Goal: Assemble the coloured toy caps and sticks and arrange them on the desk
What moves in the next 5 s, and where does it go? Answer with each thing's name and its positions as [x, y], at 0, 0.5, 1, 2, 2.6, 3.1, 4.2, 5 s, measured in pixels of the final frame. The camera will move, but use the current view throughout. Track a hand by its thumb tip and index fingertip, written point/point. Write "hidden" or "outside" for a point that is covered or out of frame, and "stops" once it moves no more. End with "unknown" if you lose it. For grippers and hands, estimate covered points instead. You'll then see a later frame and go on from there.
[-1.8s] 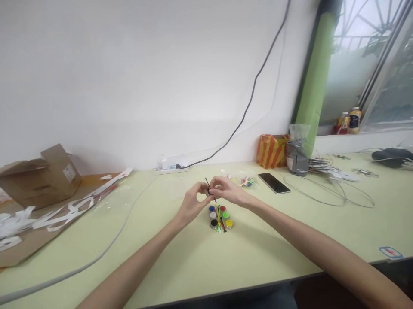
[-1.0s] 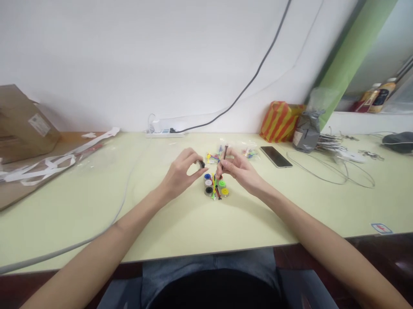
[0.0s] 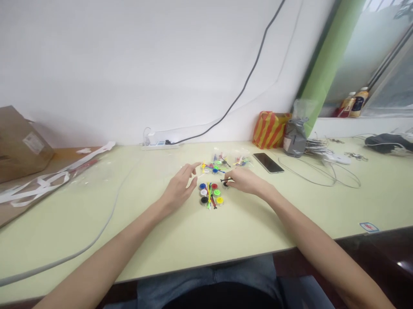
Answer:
black toy stick: [227, 180] [226, 180] [234, 171] [225, 190] [229, 199] [235, 179] [232, 193] [231, 194]
right hand: [229, 183]/[226, 183] [225, 184]/[221, 184] [236, 172]/[239, 180] [228, 194]/[223, 193] [235, 199]/[233, 199] [241, 184]/[239, 182] [237, 187]/[234, 188] [234, 193]/[233, 191]

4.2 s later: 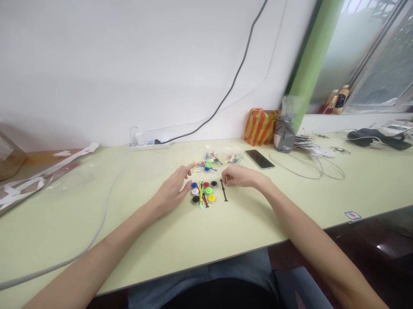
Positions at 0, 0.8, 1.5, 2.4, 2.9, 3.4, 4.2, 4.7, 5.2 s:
yellow toy cap: [195, 165] [195, 165] [195, 165] [191, 164] [186, 164] [193, 180] [187, 173] stops
yellow toy stick: hidden hidden hidden [192, 166] [189, 159] [221, 174] [232, 189] [228, 191] [225, 191]
left hand: [190, 179]/[197, 165] [190, 181]/[197, 164] [186, 180]/[194, 166] [180, 182]/[189, 166] [191, 176]/[188, 163] [193, 182]/[194, 184] [189, 174]/[187, 175] stops
right hand: [229, 184]/[226, 185] [226, 190]/[224, 188] [216, 170]/[211, 169] [194, 162]/[194, 166] [192, 166]/[194, 166] [215, 168]/[220, 173] [233, 188]/[232, 188] [228, 189]/[230, 189] [225, 190]/[229, 190]

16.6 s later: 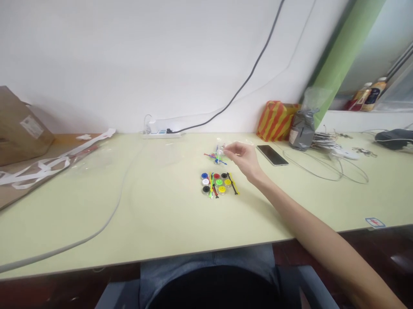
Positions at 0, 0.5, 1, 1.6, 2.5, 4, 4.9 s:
white toy cap: [221, 150] [216, 153] [211, 161] [205, 162] [213, 166] hidden hidden
white toy stick: [222, 149] [223, 149] [214, 159] [210, 161] [217, 160] [243, 183] [237, 181]
right hand: [224, 151]/[225, 153] [221, 151]/[222, 153] [215, 160]/[216, 162] [209, 167]/[211, 160] [213, 164]/[218, 166] [243, 183]/[246, 182] [234, 178]/[240, 178]

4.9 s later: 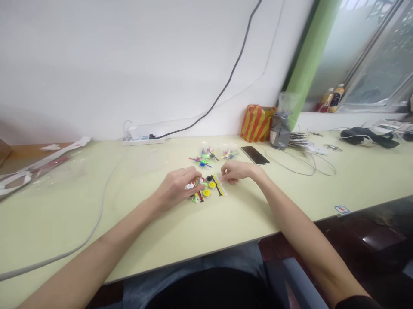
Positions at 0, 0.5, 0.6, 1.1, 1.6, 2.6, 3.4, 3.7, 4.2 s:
white toy cap: hidden [197, 176] [196, 174] [213, 184] [216, 190] stops
blue toy cap with stick: [203, 164] [203, 164] [203, 164] [203, 164] [203, 164] [203, 164] [201, 157] [189, 158] [190, 168]
left hand: [204, 184]/[201, 182] [203, 182]/[196, 175] [204, 181]/[195, 173] [193, 174]/[200, 171] [193, 176]/[201, 176] [180, 174]/[187, 176] [183, 173]/[189, 174] [188, 167]/[186, 157] [193, 174]/[195, 155]
right hand: [220, 181]/[226, 180] [198, 177]/[197, 174] [199, 175]/[199, 172] [215, 184]/[215, 184] [219, 190]/[216, 190] [209, 167]/[203, 166] [205, 162]/[203, 166] [199, 167]/[192, 167] [194, 169]/[192, 165]

